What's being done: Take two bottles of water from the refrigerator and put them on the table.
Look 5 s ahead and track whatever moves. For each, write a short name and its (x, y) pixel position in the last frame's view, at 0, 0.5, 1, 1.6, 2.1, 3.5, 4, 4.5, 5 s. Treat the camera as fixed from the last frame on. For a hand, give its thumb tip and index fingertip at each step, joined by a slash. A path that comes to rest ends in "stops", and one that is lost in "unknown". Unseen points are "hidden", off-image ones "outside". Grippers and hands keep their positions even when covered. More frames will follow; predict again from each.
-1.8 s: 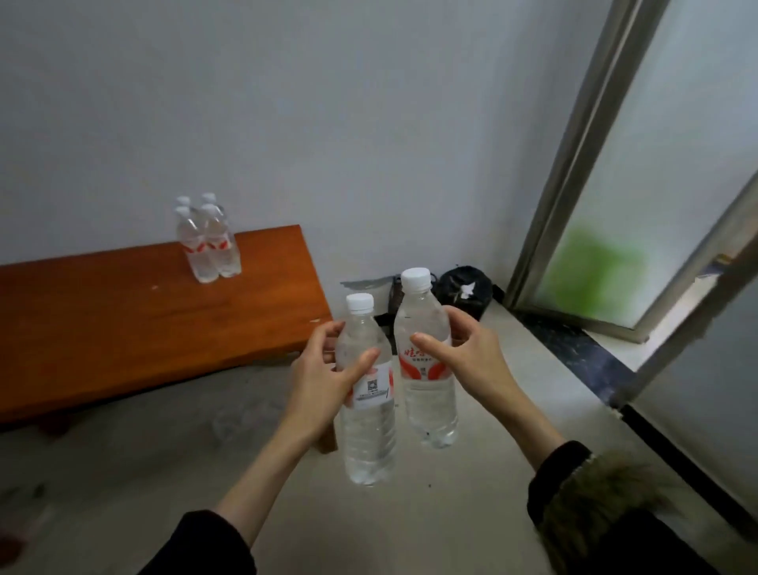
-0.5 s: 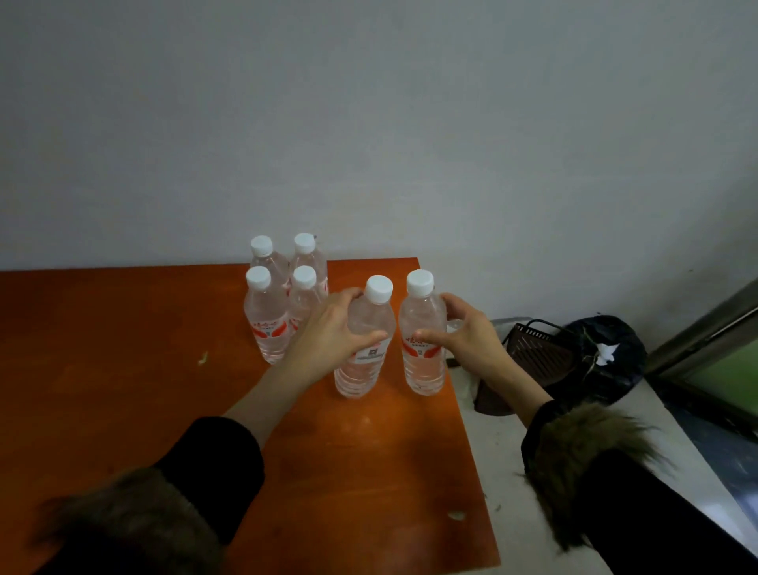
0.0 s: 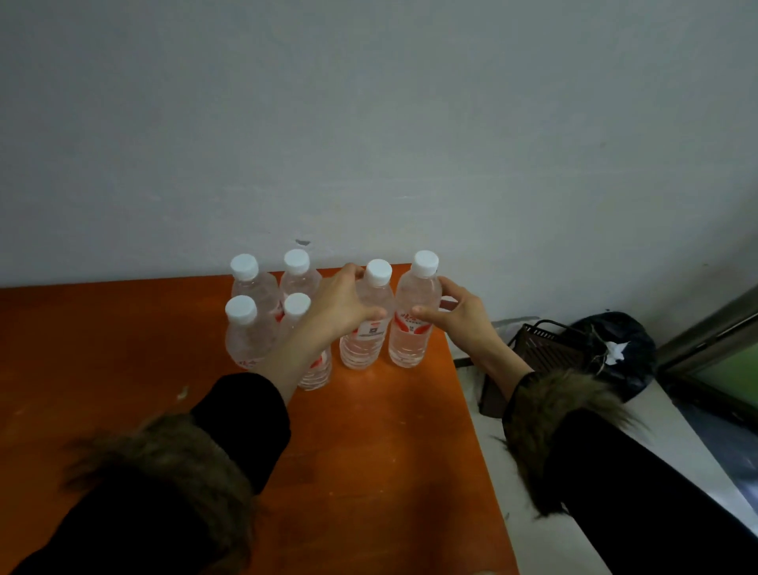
clear water bottle with red label: (415, 312) (401, 303) (400, 301) (413, 319) (413, 319) hidden hidden hidden hidden
left hand: (390, 311)/(364, 267) (372, 300)/(350, 263) (370, 292)/(358, 270) (432, 309)/(398, 269) unknown
right hand: (410, 307)/(419, 280) (400, 302)/(404, 267) (402, 303)/(408, 273) (464, 313)/(482, 267) outside unknown

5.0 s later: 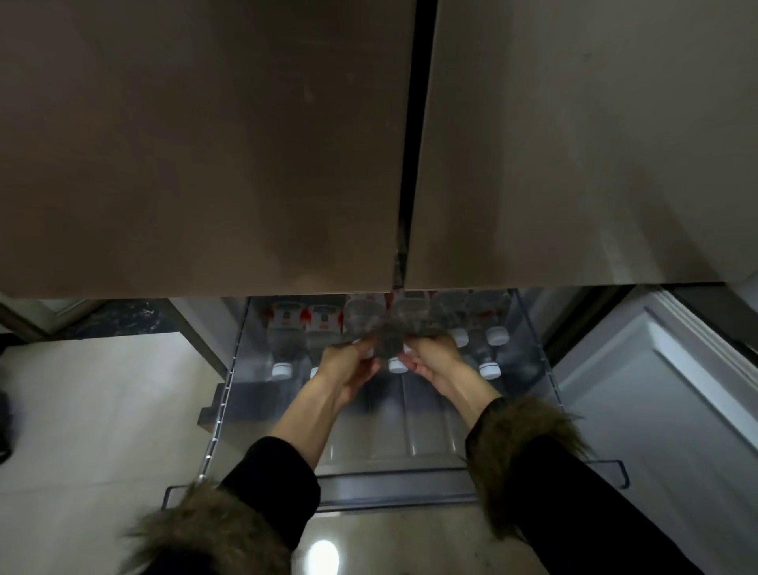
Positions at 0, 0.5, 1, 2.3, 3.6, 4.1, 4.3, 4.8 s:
clear water bottle with red label: (365, 320) (330, 335) (327, 382) (344, 398) hidden hidden hidden hidden
clear water bottle with red label: (410, 317) (425, 341) (421, 408) (405, 396) hidden hidden hidden hidden
left hand: (378, 340)/(375, 335) (320, 344)/(289, 343) (322, 340)/(286, 341) (361, 420)/(333, 351) unknown
right hand: (403, 339)/(402, 336) (428, 361)/(442, 375) (433, 359)/(468, 360) (388, 414)/(405, 355) unknown

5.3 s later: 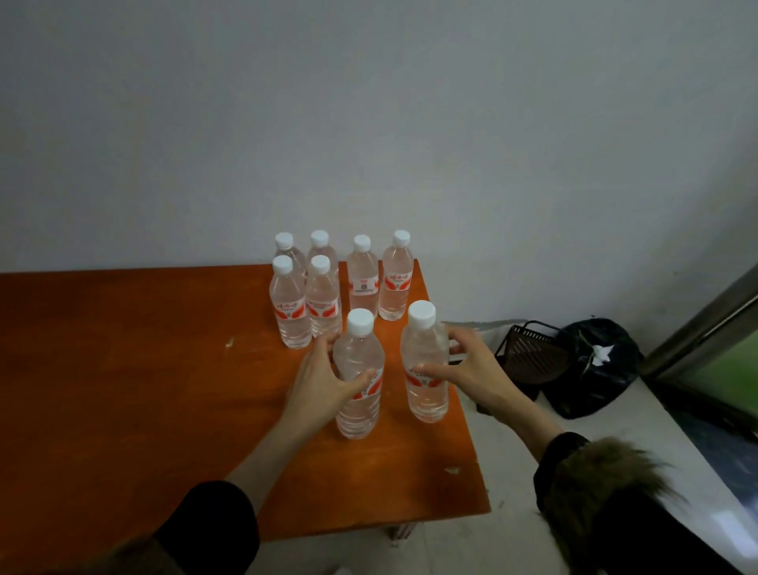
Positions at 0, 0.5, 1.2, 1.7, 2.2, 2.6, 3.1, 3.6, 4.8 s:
clear water bottle with red label: (358, 377) (370, 312) (370, 301) (367, 302) (367, 302) hidden hidden hidden hidden
clear water bottle with red label: (425, 364) (402, 303) (400, 292) (402, 293) (402, 293) hidden hidden hidden hidden
left hand: (378, 370)/(344, 329) (382, 310)/(360, 278) (378, 299)/(356, 266) (391, 301)/(375, 275) (582, 349)/(580, 254) outside unknown
right hand: (413, 364)/(427, 327) (399, 308)/(405, 284) (397, 295)/(406, 276) (415, 292)/(432, 266) (633, 383)/(732, 295) unknown

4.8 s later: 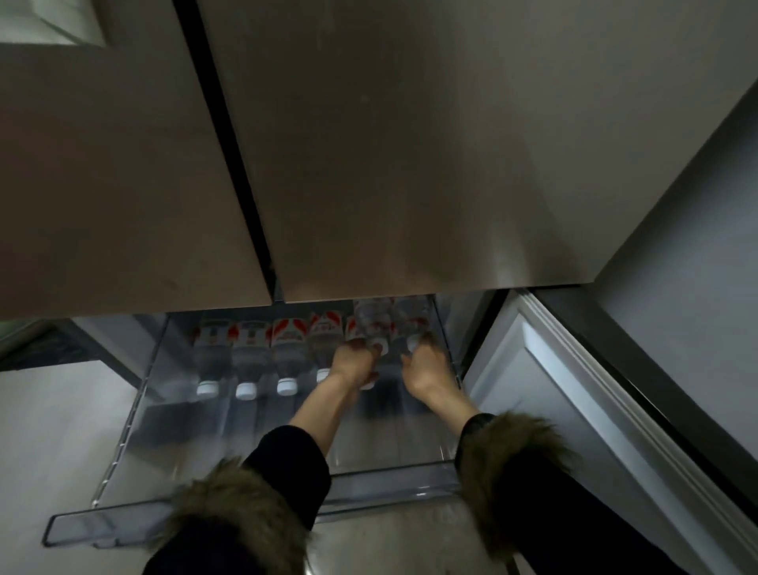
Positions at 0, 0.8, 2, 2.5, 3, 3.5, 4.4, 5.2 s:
clear water bottle with red label: (373, 320) (338, 344) (283, 428) (290, 424) (287, 411) (209, 434) hidden hidden
clear water bottle with red label: (411, 318) (412, 331) (349, 427) (355, 422) (337, 414) (319, 428) hidden hidden
left hand: (379, 348)/(381, 348) (337, 363)/(315, 364) (303, 395)/(289, 369) (298, 442)/(292, 372) (300, 414)/(283, 359) (248, 425)/(189, 348) unknown
right hand: (406, 353)/(413, 346) (404, 360)/(433, 342) (335, 378)/(367, 371) (350, 427)/(358, 367) (320, 422)/(343, 348) (304, 420)/(349, 337) unknown

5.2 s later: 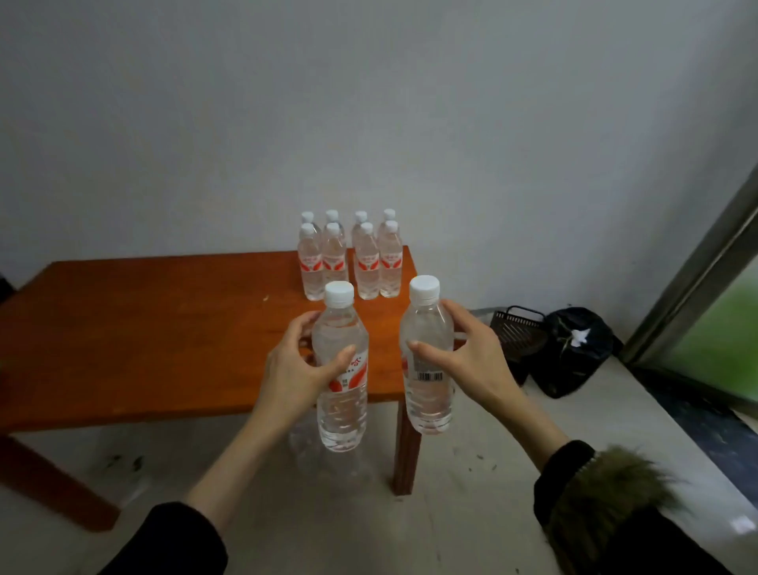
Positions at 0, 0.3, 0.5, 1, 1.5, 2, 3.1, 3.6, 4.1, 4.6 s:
clear water bottle with red label: (340, 370) (313, 312) (303, 303) (299, 278) (305, 269) (304, 270) (250, 236) hidden hidden hidden
clear water bottle with red label: (428, 358) (370, 294) (350, 285) (328, 269) (327, 262) (326, 258) (277, 234) hidden hidden hidden
left hand: (355, 346)/(320, 304) (320, 291)/(292, 265) (307, 282)/(286, 259) (305, 272)/(293, 251) (310, 264)/(297, 247) (309, 265)/(298, 245) (475, 248)/(505, 178) unknown
right hand: (407, 342)/(424, 299) (358, 291)/(372, 255) (341, 282)/(353, 254) (319, 273)/(333, 251) (320, 265)/(334, 246) (323, 259)/(336, 242) (547, 293)/(680, 218) unknown

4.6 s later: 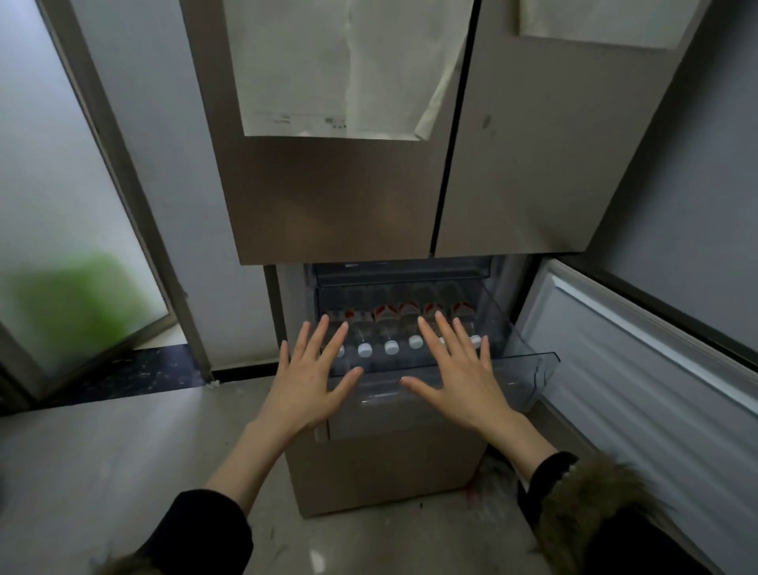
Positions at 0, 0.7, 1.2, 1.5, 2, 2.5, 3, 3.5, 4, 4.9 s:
clear water bottle with red label: (336, 320) (336, 320) (337, 332) (340, 338) (350, 319) (353, 336) (348, 344) (344, 348) (337, 315) outside
clear water bottle with red label: (361, 322) (361, 322) (364, 328) (368, 334) (377, 319) (390, 328) (388, 337) (386, 343) (404, 303) (82, 563)
left hand: (362, 370)/(343, 317) (355, 348)/(337, 326) (352, 361)/(343, 357) (361, 361)/(338, 357) (366, 332)/(345, 324) (361, 307)/(345, 302) (356, 323)/(337, 315) (362, 342)/(329, 324) (351, 301)/(315, 275) outside
right hand: (401, 374)/(422, 312) (381, 333)/(383, 336) (366, 343)/(365, 352) (369, 354)/(371, 358) (377, 331)/(380, 338) (392, 303)/(406, 305) (376, 321)/(389, 309) (374, 350)/(389, 327) (392, 306)/(409, 276) outside/(19, 500)

